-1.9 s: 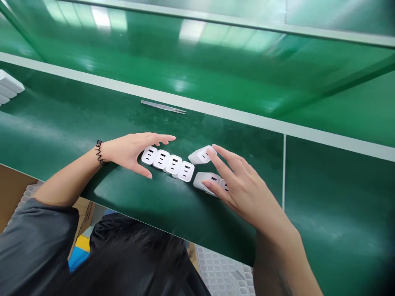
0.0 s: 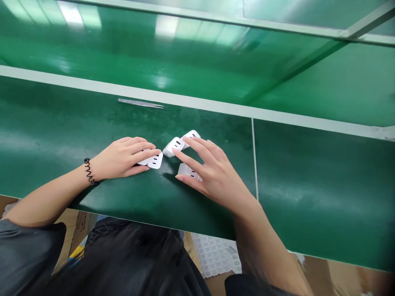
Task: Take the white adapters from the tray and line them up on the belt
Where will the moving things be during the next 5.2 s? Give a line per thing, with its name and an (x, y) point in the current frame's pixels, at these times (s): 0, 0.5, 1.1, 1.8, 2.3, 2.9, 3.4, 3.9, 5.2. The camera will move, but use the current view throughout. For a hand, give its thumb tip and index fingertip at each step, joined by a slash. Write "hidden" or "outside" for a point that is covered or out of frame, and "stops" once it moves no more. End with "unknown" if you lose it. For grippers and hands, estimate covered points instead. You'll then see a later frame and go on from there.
white USB adapter: (143, 160) (143, 160) (150, 174) (149, 169) (149, 169) (149, 170) (148, 170) (148, 170) (154, 169)
white USB adapter: (155, 160) (155, 160) (162, 173) stops
white USB adapter: (189, 172) (189, 172) (190, 172) (191, 172) (190, 171) (177, 176) stops
white USB adapter: (205, 175) (205, 175) (205, 175) (205, 175) (205, 175) (192, 179) (188, 180) stops
white USB adapter: hidden (223, 183) (220, 179) (223, 180) (222, 180) (208, 182) (212, 181) (215, 180) (206, 180)
left hand: (150, 168)/(158, 153) (149, 167)/(159, 153) (156, 183)/(166, 167) (154, 183)/(163, 158) (154, 181)/(165, 159) (155, 182)/(164, 159) (153, 181)/(165, 160) (155, 180)/(165, 160) (150, 185)/(166, 159)
right hand: (178, 174)/(173, 153) (210, 161)/(202, 157) (194, 183)/(187, 163) (209, 192)/(191, 163) (207, 192)/(189, 161) (190, 189)/(178, 168) (185, 190)/(174, 165) (215, 190)/(201, 172) (208, 199)/(191, 168)

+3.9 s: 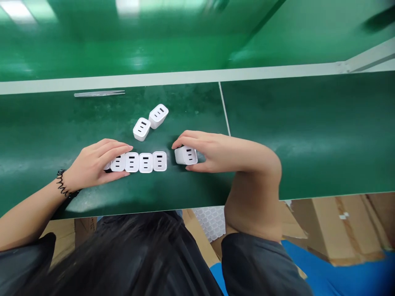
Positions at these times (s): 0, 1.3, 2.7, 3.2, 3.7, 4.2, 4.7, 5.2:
white USB adapter: (107, 165) (107, 160) (109, 156) (108, 157) (108, 157) (106, 158) stops
white USB adapter: (187, 155) (176, 158) (177, 159) (178, 145) (178, 148) (179, 144) (175, 157) (174, 161)
left hand: (129, 171)/(133, 149) (121, 177)/(129, 148) (111, 170)/(123, 141) (112, 170)/(123, 143) (113, 172)/(125, 143) (114, 172)/(125, 144) (118, 173)/(127, 146) (119, 174)/(128, 148)
right hand: (189, 165)/(174, 151) (181, 176)/(162, 150) (182, 168)/(169, 157) (181, 155)/(178, 147) (185, 156)/(167, 145) (188, 153)/(165, 137) (178, 168)/(165, 154) (177, 172)/(161, 155)

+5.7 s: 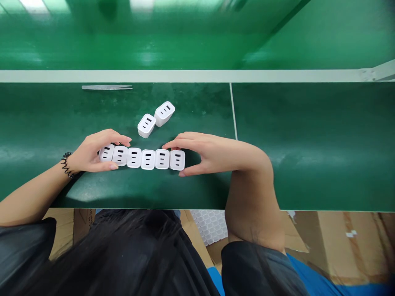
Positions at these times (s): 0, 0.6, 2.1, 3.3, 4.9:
white USB adapter: (177, 160) (177, 160) (190, 152) (191, 155) (181, 156)
right hand: (179, 174)/(162, 151) (174, 170)/(163, 152) (192, 160)/(178, 145) (193, 164)/(188, 152) (194, 162)/(169, 149)

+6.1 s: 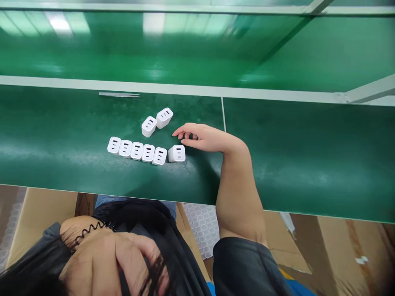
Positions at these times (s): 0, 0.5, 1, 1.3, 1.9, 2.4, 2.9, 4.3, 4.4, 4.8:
white USB adapter: (165, 118) (165, 118) (165, 118) (171, 122) (191, 154) (191, 154) (191, 154) (166, 122) stops
right hand: (183, 142)/(173, 138) (177, 140)/(173, 138) (162, 130)/(169, 112) (167, 129)/(166, 115) (189, 165)/(181, 148) (189, 166)/(180, 148) (190, 166)/(181, 147) (183, 153)/(180, 133) (180, 165)/(175, 145) (174, 164)/(171, 148)

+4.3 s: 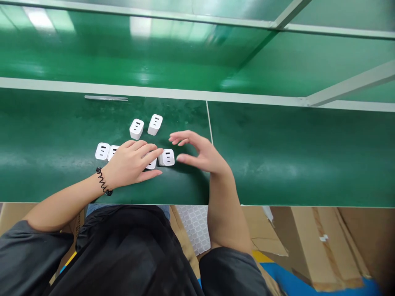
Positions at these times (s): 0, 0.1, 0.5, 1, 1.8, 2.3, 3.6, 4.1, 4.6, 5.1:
white USB adapter: (102, 150) (102, 150) (102, 150) (98, 162) (89, 184) (90, 182) (90, 181) (90, 181) hidden hidden
white USB adapter: (114, 152) (114, 152) (112, 156) (111, 160) (100, 184) (102, 183) (102, 182) (102, 182) hidden hidden
white USB adapter: hidden hidden hidden (127, 157) (123, 178) (124, 178) (125, 180) (125, 179) (125, 180) (128, 178)
white USB adapter: (138, 159) (138, 159) (138, 159) (138, 159) (131, 178) (132, 180) (133, 180) (133, 179) (133, 180) (136, 178)
white USB adapter: (151, 164) (151, 164) (151, 164) (151, 164) (142, 182) (144, 181) stops
white USB adapter: (167, 157) (167, 157) (166, 157) (162, 161) (157, 182) (156, 182) (159, 181) stops
left hand: (161, 170)/(161, 152) (161, 171)/(160, 152) (151, 172)/(152, 151) (123, 173)/(130, 141) (113, 195)/(108, 160) (114, 194)/(101, 160) (111, 190)/(98, 157) (111, 189)/(98, 157) (133, 192)/(132, 166) (137, 188)/(134, 168)
right hand: (173, 157)/(169, 137) (170, 169)/(164, 149) (164, 167)/(161, 152) (157, 175)/(152, 148) (138, 191)/(133, 165) (134, 186)/(131, 172) (141, 188)/(145, 162) stops

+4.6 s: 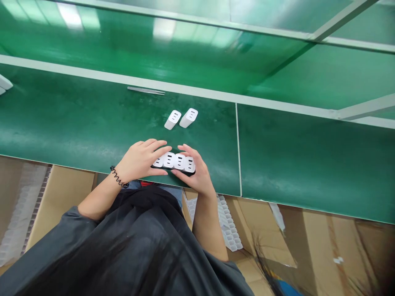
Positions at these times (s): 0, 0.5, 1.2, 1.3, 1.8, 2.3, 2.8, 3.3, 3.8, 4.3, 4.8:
right hand: (172, 169)/(182, 146) (173, 169)/(181, 147) (174, 167)/(178, 153) (175, 167)/(181, 152) (178, 162)/(186, 148) stops

